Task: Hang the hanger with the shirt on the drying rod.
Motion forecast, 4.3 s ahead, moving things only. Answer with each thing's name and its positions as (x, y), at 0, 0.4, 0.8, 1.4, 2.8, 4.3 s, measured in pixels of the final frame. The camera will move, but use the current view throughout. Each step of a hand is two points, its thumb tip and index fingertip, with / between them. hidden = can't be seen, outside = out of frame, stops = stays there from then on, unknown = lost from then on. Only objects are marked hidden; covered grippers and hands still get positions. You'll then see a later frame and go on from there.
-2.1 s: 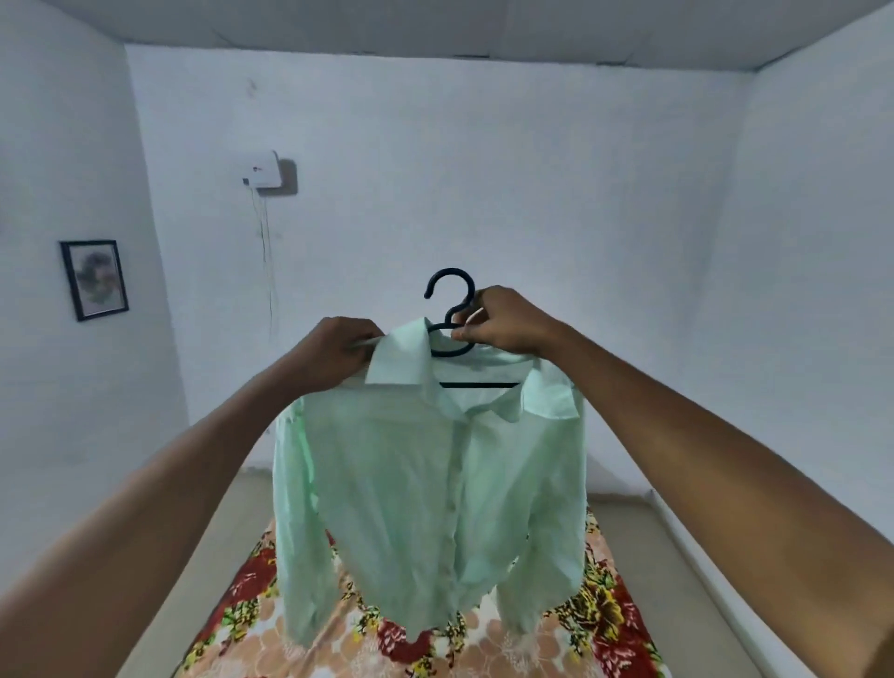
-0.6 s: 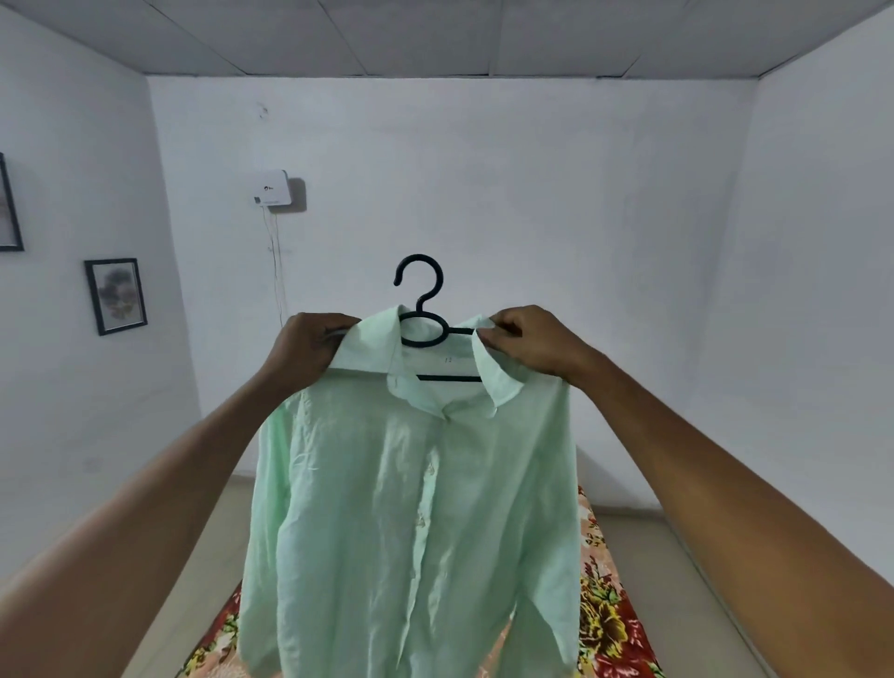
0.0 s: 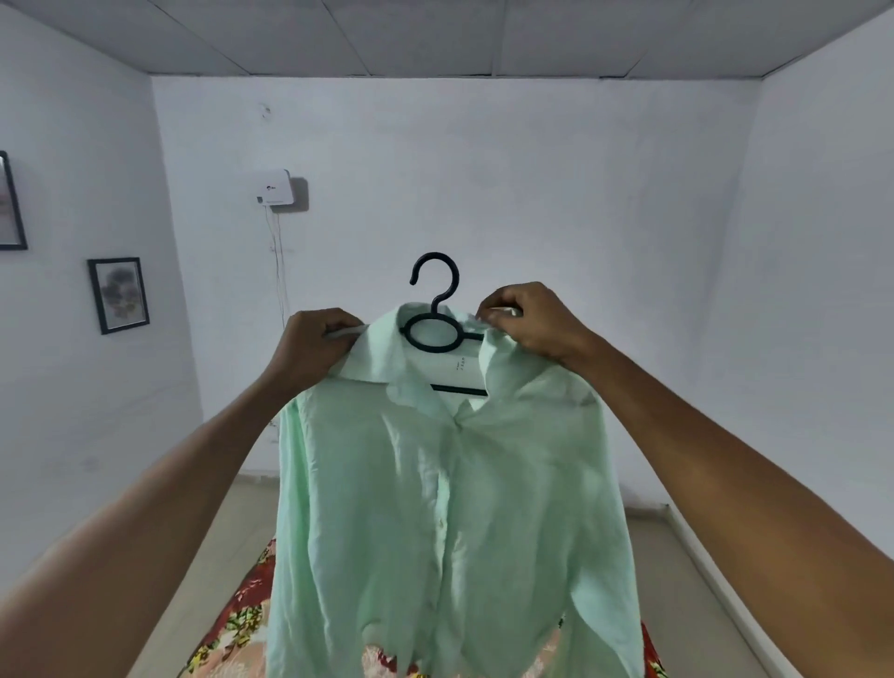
mint green button-up shirt: (447, 503) (445, 515) (459, 506) (462, 514) (412, 599) (422, 650)
black plastic hanger: (433, 333) (439, 334) (464, 318) (469, 317) (429, 451) (427, 566)
left hand: (353, 339)/(367, 332) (362, 336)/(368, 334) (323, 343)/(331, 338) (296, 344)/(311, 348) (335, 456)/(339, 459) (387, 553)/(389, 552)
right hand: (484, 317)/(477, 318) (443, 313)/(444, 311) (468, 287)/(468, 291) (474, 286)/(476, 290) (493, 464)/(481, 458) (453, 558)/(448, 556)

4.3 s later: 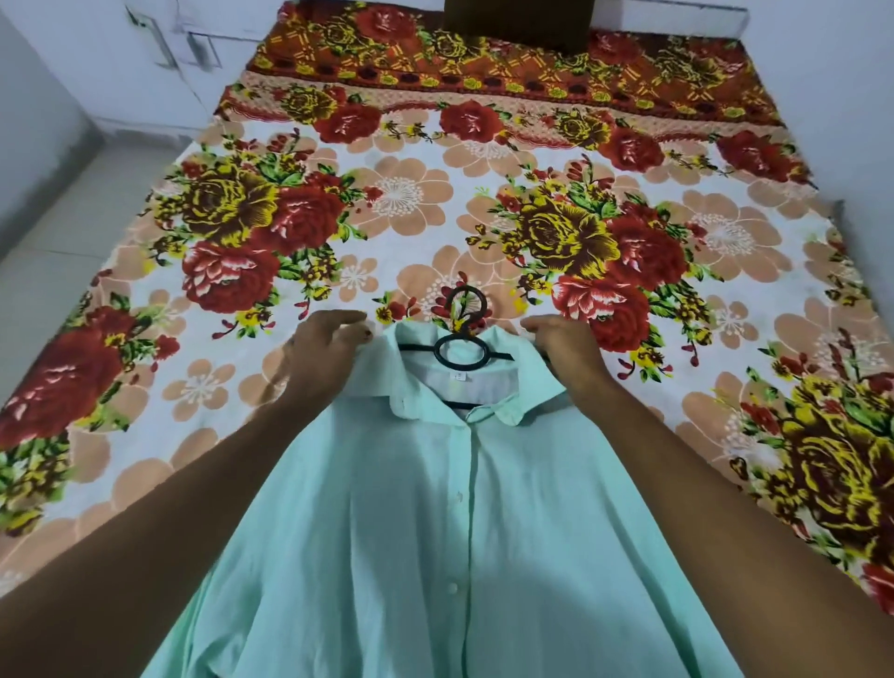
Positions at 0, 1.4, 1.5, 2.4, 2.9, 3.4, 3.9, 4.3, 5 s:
black plastic hanger: (462, 352) (462, 364) (462, 365) (460, 364) (460, 371) (463, 372) (461, 381) (462, 384) (459, 390)
left hand: (361, 324)/(369, 315) (395, 377)/(399, 343) (397, 382)/(388, 347) (441, 335)/(430, 335) (428, 334)/(423, 335) (460, 310)/(441, 339) (438, 321)/(456, 339) (436, 333)/(448, 350) (427, 353)/(446, 359)
right hand: (526, 335)/(513, 330) (496, 381)/(501, 362) (492, 388)/(508, 363) (512, 314)/(525, 351) (496, 346)/(490, 343) (483, 339)/(493, 350) (490, 348)/(478, 341) (484, 341)/(480, 349) (488, 349)/(482, 356)

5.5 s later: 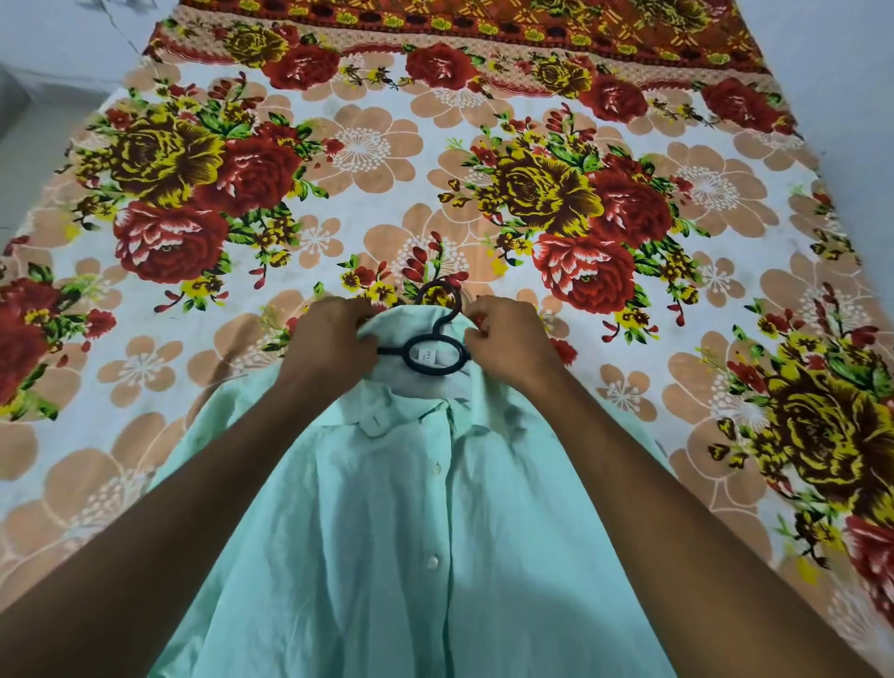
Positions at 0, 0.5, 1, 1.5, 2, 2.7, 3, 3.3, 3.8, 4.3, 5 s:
mint green button-up shirt: (440, 528) (439, 533) (438, 534) (438, 539) (439, 529) (464, 570) hidden hidden hidden hidden hidden
black plastic hanger: (434, 355) (432, 355) (436, 341) (440, 334) (432, 334) (466, 234) hidden hidden hidden hidden hidden
left hand: (371, 341)/(377, 335) (337, 335)/(352, 325) (303, 348)/(314, 337) (343, 379)/(339, 336) (355, 400)/(343, 348) (329, 356)/(300, 264) unknown
right hand: (471, 329)/(470, 316) (445, 321)/(456, 324) (516, 352)/(511, 349) (514, 344)/(501, 327) (441, 290)/(453, 301) (494, 122)/(489, 142) unknown

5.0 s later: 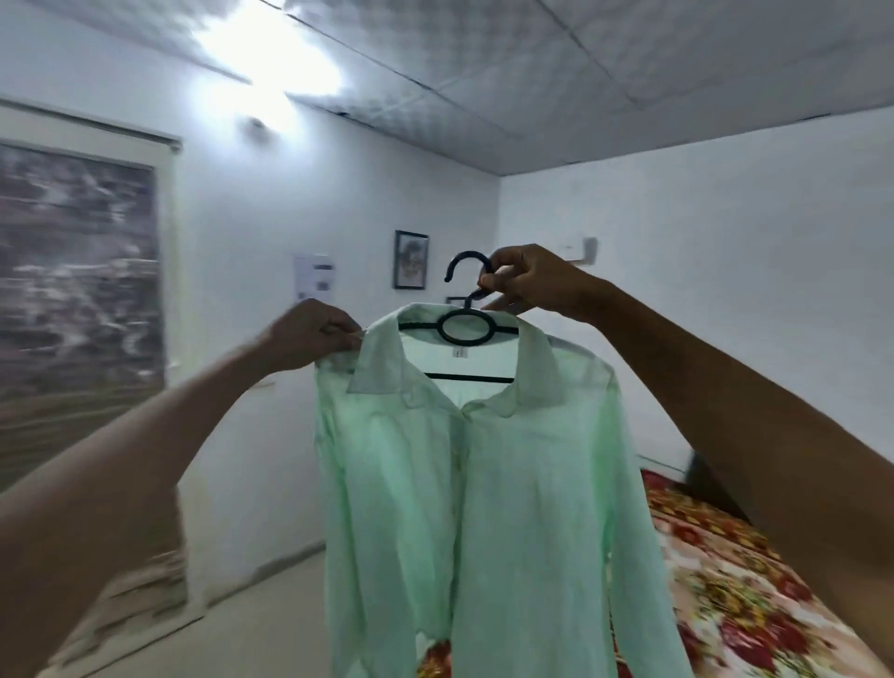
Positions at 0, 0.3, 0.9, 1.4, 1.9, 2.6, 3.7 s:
mint green button-up shirt: (468, 503) (188, 567) hidden hidden hidden hidden hidden
black plastic hanger: (465, 327) (168, 354) hidden hidden hidden hidden hidden
left hand: (354, 346)/(360, 343) outside unknown
right hand: (482, 279)/(484, 284) (186, 286)/(193, 301) unknown

